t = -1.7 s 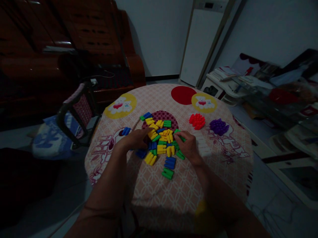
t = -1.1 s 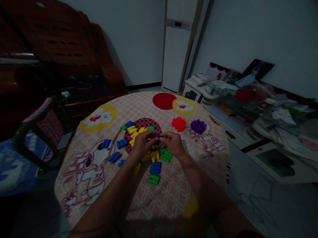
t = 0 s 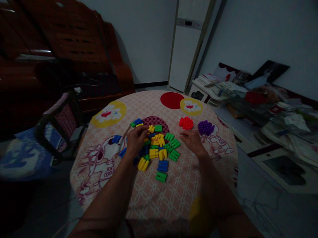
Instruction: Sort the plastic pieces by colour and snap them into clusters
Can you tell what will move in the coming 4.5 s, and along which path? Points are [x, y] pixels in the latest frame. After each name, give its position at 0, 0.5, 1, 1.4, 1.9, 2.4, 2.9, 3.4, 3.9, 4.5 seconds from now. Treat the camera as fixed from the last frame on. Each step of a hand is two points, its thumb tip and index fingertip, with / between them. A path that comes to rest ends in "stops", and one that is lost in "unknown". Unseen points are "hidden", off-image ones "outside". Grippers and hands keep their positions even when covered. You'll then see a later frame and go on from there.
green plastic piece: [175, 143] [183, 142] [199, 136] [217, 137] [215, 138] [215, 142] stops
green plastic piece: [169, 137] [169, 137] [169, 137] [186, 139] [208, 142] [212, 141] stops
green plastic piece: [169, 148] [169, 148] [169, 148] [169, 148] [169, 148] [169, 148] [169, 148] [169, 148] [169, 148] [194, 142]
left hand: [147, 131]/[148, 128] [147, 131]/[149, 128] [166, 135]/[168, 133] [170, 138]/[171, 136] [204, 143]/[207, 140] [208, 143]/[211, 139] [208, 145]/[212, 139] [209, 145]/[213, 140] [177, 143]/[177, 138] [190, 141]/[193, 138]
right hand: [182, 137]/[180, 135] [184, 145]/[180, 140] [202, 137]/[199, 134] [218, 140]/[216, 137] [217, 140]/[215, 136] [218, 139]/[213, 138] [224, 136]/[215, 137] [226, 135]/[217, 136] [229, 135]/[218, 136] [231, 138]/[220, 137]

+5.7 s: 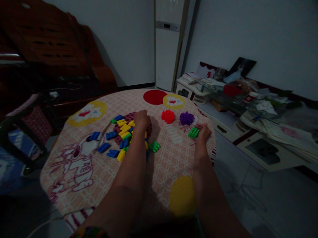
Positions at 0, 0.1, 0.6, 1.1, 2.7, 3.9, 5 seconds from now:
green plastic piece: hidden hidden [181, 129] [189, 137] hidden hidden hidden
green plastic piece: [113, 120] [113, 120] [113, 120] [113, 120] hidden [188, 125] hidden
left hand: [149, 117]/[149, 115] [143, 119]/[142, 118] [179, 131]/[183, 127] [185, 139]/[189, 136] [119, 121]/[119, 117] [188, 127]/[189, 125] [154, 148]/[160, 143]

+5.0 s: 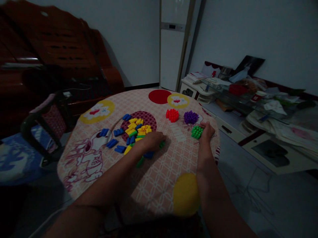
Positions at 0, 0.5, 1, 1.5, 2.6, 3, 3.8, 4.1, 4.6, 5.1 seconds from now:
green plastic piece: [162, 143] [177, 132] [192, 128] hidden hidden hidden hidden hidden hidden hidden
green plastic piece: [140, 137] [140, 137] [140, 137] [140, 137] [172, 130] [192, 134] [191, 133] hidden hidden hidden
green plastic piece: [133, 134] [133, 134] [133, 134] [133, 134] [133, 134] [133, 134] [133, 134] [149, 133] [175, 131] [200, 129]
left hand: [158, 145]/[164, 141] [178, 136]/[176, 133] [190, 132]/[192, 128] [181, 137]/[185, 130] [171, 131]/[175, 127] [189, 136]/[193, 133] [187, 135]/[191, 132] [149, 131]/[150, 131] [144, 133]/[146, 131] [193, 132]/[197, 128]

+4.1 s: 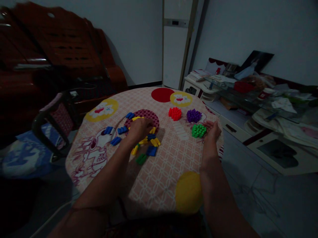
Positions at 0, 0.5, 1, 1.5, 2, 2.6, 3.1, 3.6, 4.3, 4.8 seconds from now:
green plastic piece: [154, 131] [179, 129] [203, 127] [211, 129] [212, 130] [209, 131] hidden hidden hidden hidden
green plastic piece: [136, 143] [136, 143] [136, 143] [136, 143] [136, 143] [136, 143] hidden hidden [147, 134] [202, 129]
yellow plastic piece: [133, 149] [133, 149] [133, 149] [133, 149] [133, 149] [133, 149] [133, 149] [133, 149] [135, 156] [130, 165]
left hand: [151, 129]/[153, 129] [146, 131]/[148, 129] [195, 130]/[200, 126] [205, 129]/[204, 128] [209, 134]/[205, 131] [206, 135]/[205, 131] [167, 127]/[168, 126] [136, 142]/[137, 141] [147, 136]/[148, 133] [200, 137]/[202, 138]
right hand: [218, 120]/[207, 122] [217, 121]/[208, 123] [220, 122]/[210, 122] [223, 125]/[214, 124] [223, 125]/[213, 124] [221, 122]/[211, 123] stops

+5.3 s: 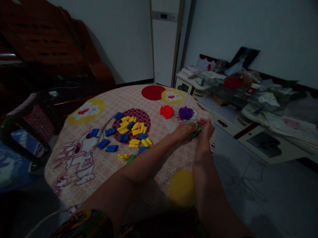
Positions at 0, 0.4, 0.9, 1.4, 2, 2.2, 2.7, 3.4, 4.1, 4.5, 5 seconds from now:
green plastic piece: [131, 159] [131, 159] [131, 159] [138, 153] [181, 124] [186, 125] [185, 127] hidden hidden hidden hidden
yellow plastic piece: hidden hidden hidden hidden [137, 126] [137, 126] [137, 126] [137, 126] hidden hidden [157, 132]
left hand: [193, 134]/[196, 134] [154, 126]/[156, 126] [132, 162]/[131, 161] [137, 155]/[140, 154] [182, 126]/[179, 125] [184, 127]/[182, 126] [183, 127]/[184, 127] [171, 135]/[173, 127] [136, 125]/[136, 126] [144, 129]/[145, 124] [151, 129]/[155, 125]

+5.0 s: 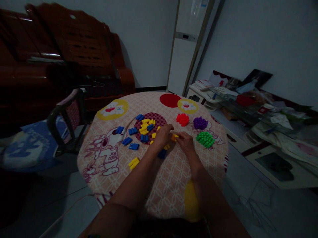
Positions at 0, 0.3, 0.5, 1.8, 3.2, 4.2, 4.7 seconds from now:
yellow plastic piece: [174, 137] [176, 136] [177, 137] [188, 134] stops
yellow plastic piece: [144, 131] [144, 130] [145, 130] [185, 134] stops
yellow plastic piece: [146, 122] [146, 122] [146, 122] [146, 122] [146, 123] [183, 135] [182, 136]
left hand: [170, 133]/[173, 130] [148, 126]/[147, 122] [143, 130]/[143, 128] [182, 135]/[184, 134] [146, 125]/[145, 123] [181, 136]/[183, 134] [154, 124]/[154, 121]
right hand: [175, 137]/[174, 136] [179, 137]/[178, 137] [179, 139]/[178, 137] [193, 134]/[188, 134] stops

